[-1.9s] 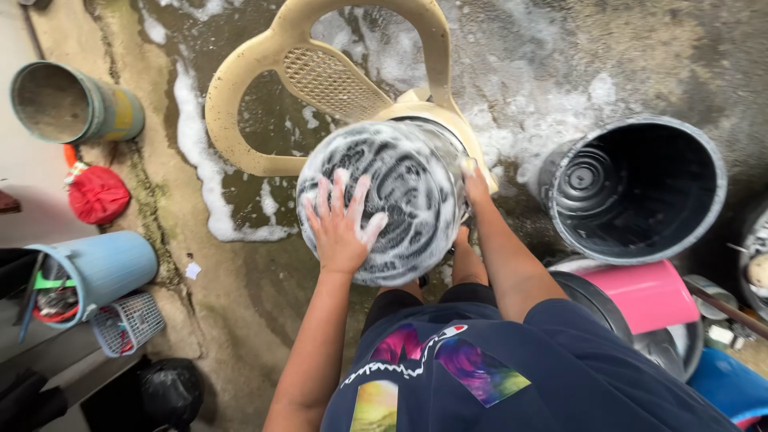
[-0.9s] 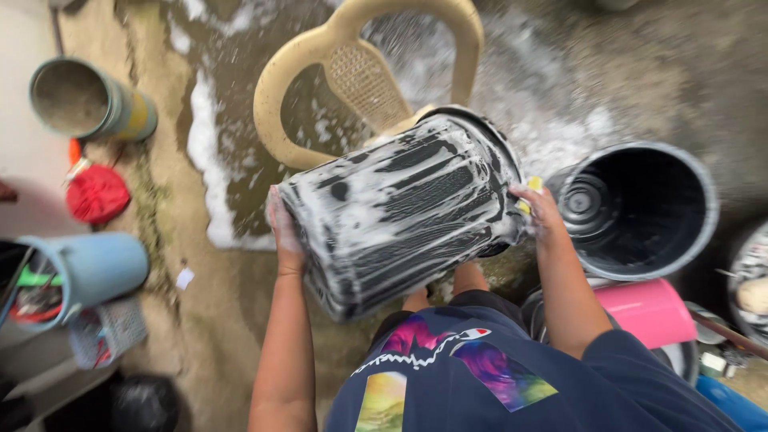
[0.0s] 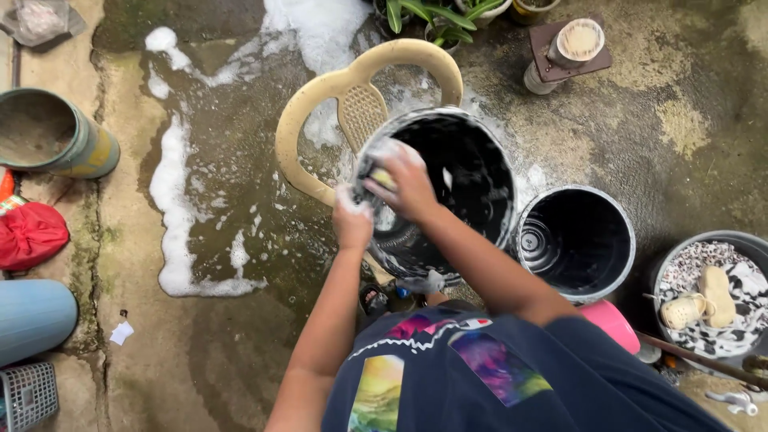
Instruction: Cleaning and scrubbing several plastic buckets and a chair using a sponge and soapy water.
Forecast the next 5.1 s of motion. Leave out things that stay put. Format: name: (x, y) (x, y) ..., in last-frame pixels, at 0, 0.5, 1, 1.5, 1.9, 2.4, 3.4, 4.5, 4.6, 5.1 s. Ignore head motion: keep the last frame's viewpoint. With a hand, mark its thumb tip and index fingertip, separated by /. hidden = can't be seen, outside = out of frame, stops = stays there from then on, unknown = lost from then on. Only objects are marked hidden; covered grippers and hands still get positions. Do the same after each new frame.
black plastic bucket: (434, 194) (425, 210) (448, 214) (437, 177) (438, 185) (417, 156) (411, 141) (415, 146) (419, 146) (436, 168)
yellow soapy sponge: (384, 179) (470, 139) (431, 137) (433, 260) (403, 157) (403, 168) (403, 173) (453, 230) (421, 238) (383, 223)
left hand: (365, 203)/(352, 185) (363, 203)/(352, 184) (377, 200)/(370, 181) (370, 187)/(357, 181) (362, 177)/(360, 183) (346, 193)/(321, 171) (350, 199)/(327, 176) (357, 198)/(336, 179) (360, 199)/(338, 178) (368, 211)/(345, 193)
right hand: (368, 183)/(377, 153) (460, 146)/(465, 124) (413, 141)/(419, 124) (426, 263)/(422, 248) (410, 139)/(400, 145) (406, 182)/(404, 170) (390, 197)/(392, 193) (446, 236)/(450, 207) (416, 232)/(424, 237) (380, 214)/(375, 214)

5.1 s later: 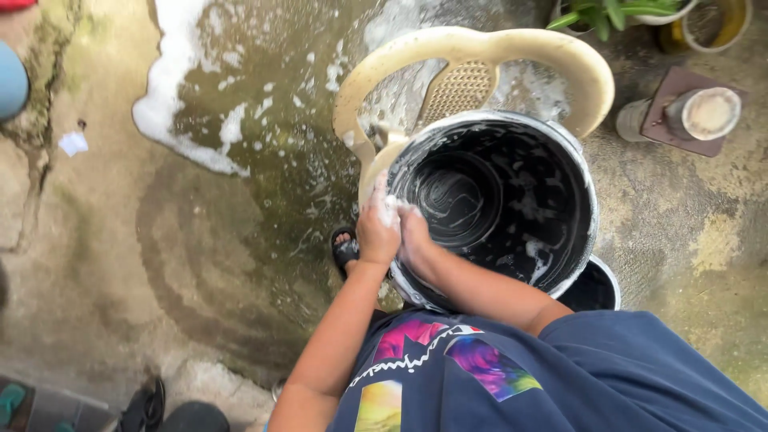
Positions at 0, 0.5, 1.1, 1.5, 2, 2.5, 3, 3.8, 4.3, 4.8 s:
black plastic bucket: (490, 210) (469, 240) (468, 238) (453, 243) (467, 197) (502, 177) (512, 171) (513, 168) (514, 168) (508, 161)
yellow soapy sponge: (396, 210) (395, 273) (452, 280) (491, 155) (473, 190) (445, 179) (478, 198) (423, 153) (467, 154) (443, 149)
left hand: (394, 205)/(382, 172) (391, 197)/(386, 179) (397, 177)/(402, 150) (383, 192)/(392, 167) (390, 143)/(389, 116) (388, 184)/(374, 148) (401, 184)/(386, 155) (401, 179)/(386, 149) (401, 180)/(387, 153) (395, 177)/(382, 149)
right hand: (399, 200)/(394, 196) (389, 277)/(384, 260) (443, 268)/(456, 249) (494, 151)/(492, 147) (463, 202)/(462, 196) (442, 186)/(441, 176) (445, 211)/(448, 207) (424, 173)/(424, 152) (459, 163)/(447, 156) (420, 167)/(424, 172)

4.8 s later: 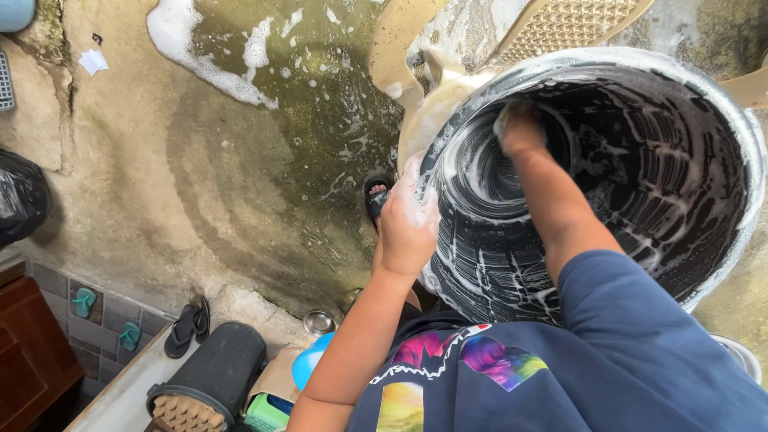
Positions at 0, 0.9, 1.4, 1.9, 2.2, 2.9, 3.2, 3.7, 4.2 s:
black plastic bucket: (588, 186) (579, 229) (574, 237) (559, 256) (581, 277) (576, 284) (571, 309) (591, 293) (604, 321)
yellow soapy sponge: (508, 120) (458, 186) (445, 190) (622, 206) (464, 248) (523, 232) (702, 196) (535, 338) (493, 322)
left hand: (432, 190)/(418, 153) (438, 207)/(422, 175) (437, 218)/(421, 185) (451, 206)/(445, 164) (483, 207)/(483, 165) (504, 208)/(506, 168) (519, 229)/(538, 190) (512, 229)/(510, 188) (516, 277)/(529, 253)
right hand: (476, 143)/(480, 146) (447, 191)/(449, 175) (450, 177)/(439, 171) (588, 238)/(572, 204) (463, 252)/(456, 235) (511, 248)/(518, 215) (670, 196)/(706, 181) (515, 333)/(535, 320) (469, 331)/(526, 313)

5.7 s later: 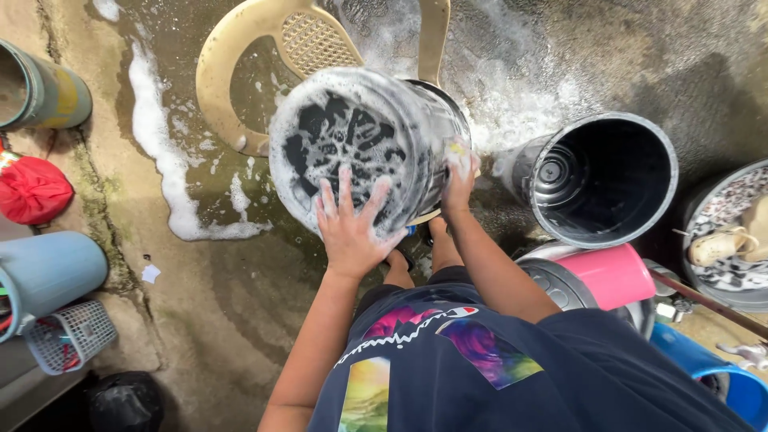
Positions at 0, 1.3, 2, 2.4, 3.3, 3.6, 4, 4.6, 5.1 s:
black plastic bucket: (366, 150) (383, 143) (379, 148) (376, 145) (369, 187) (351, 182) (374, 161) (397, 153) (398, 173)
yellow soapy sponge: (456, 151) (422, 99) (438, 125) (445, 157) (447, 189) (434, 178) (463, 163) (429, 131) (443, 176)
left hand: (407, 230)/(387, 182) (400, 229)/(402, 187) (398, 232)/(401, 194) (395, 232)/(398, 192) (383, 216)/(367, 175) (297, 166)/(272, 136) (350, 194)/(336, 151) (383, 206)/(370, 164) (376, 198)/(361, 158)
right hand: (450, 166)/(447, 159) (416, 107)/(417, 103) (433, 127)/(430, 120) (441, 147)/(448, 154) (442, 199)/(446, 189) (426, 187)/(434, 176) (460, 169)/(462, 171) (431, 134)/(432, 133) (443, 185)/(446, 169)

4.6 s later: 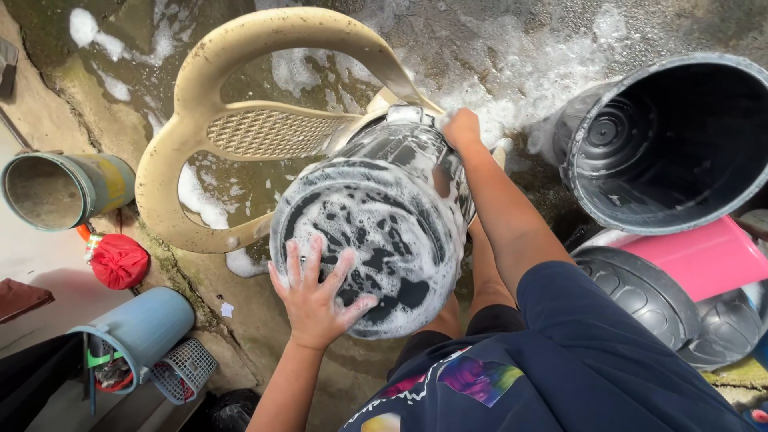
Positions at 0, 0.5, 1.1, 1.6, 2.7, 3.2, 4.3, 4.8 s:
black plastic bucket: (379, 228) (388, 253) (394, 250) (399, 257) (382, 223) (388, 238) (483, 152) (672, 54)
yellow soapy sponge: (444, 121) (472, 174) (428, 136) (447, 151) (487, 200) (426, 130) (656, 263) (623, 226)
left hand: (376, 299)/(350, 255) (367, 290)/(340, 248) (370, 286)/(339, 244) (365, 285)/(338, 244) (344, 265)/(300, 236) (347, 275)/(305, 244) (349, 283)/(334, 250) (488, 283)/(485, 249)
right hand: (447, 125)/(448, 122) (473, 185)/(473, 164) (448, 146)/(432, 140) (456, 165)/(453, 155) (485, 210)/(492, 203) (437, 143)/(435, 124) (650, 272)/(666, 254) (616, 220)/(649, 227)

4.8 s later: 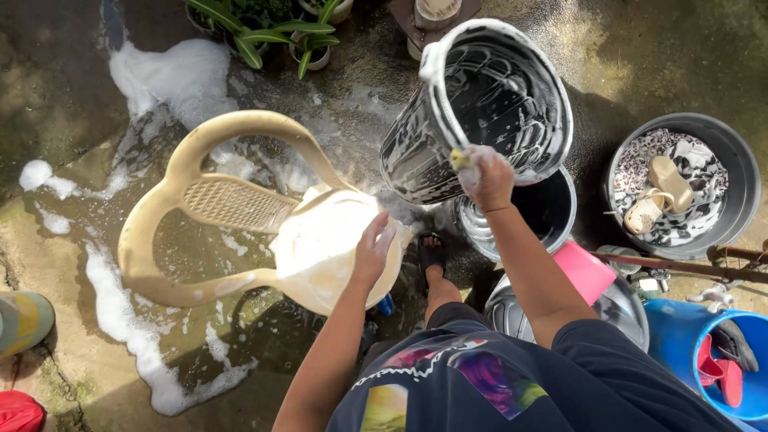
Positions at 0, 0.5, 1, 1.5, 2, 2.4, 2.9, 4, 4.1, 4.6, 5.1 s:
black plastic bucket: (480, 116) (463, 99) (414, 104) (393, 73) stops
black plastic bucket: (530, 214) (530, 214) (528, 179) (549, 150) (519, 198) (430, 176) (389, 181) (380, 171) (374, 165) stops
yellow soapy sponge: (461, 160) (441, 165) (488, 196) (528, 170) (548, 196) (540, 146) (335, 195) (318, 235) (299, 205) (309, 225) (323, 235)
left hand: (392, 228)/(387, 212) (429, 135)/(425, 135) (409, 164)/(405, 167) (454, 186)/(446, 180) (515, 202)/(530, 160) (437, 203)/(402, 200) (354, 243)/(325, 253) (327, 250)/(322, 249) (325, 249)/(324, 248) (329, 251)/(323, 248) (332, 251)/(330, 249)
right hand: (456, 157)/(473, 154) (445, 175)/(441, 163) (483, 200)/(492, 187) (525, 167)/(533, 163) (543, 213)/(548, 174) (507, 144)/(529, 111) (354, 206)/(335, 191) (324, 249)/(311, 241) (302, 210)/(295, 203) (317, 235)/(304, 228) (337, 244)/(323, 237)

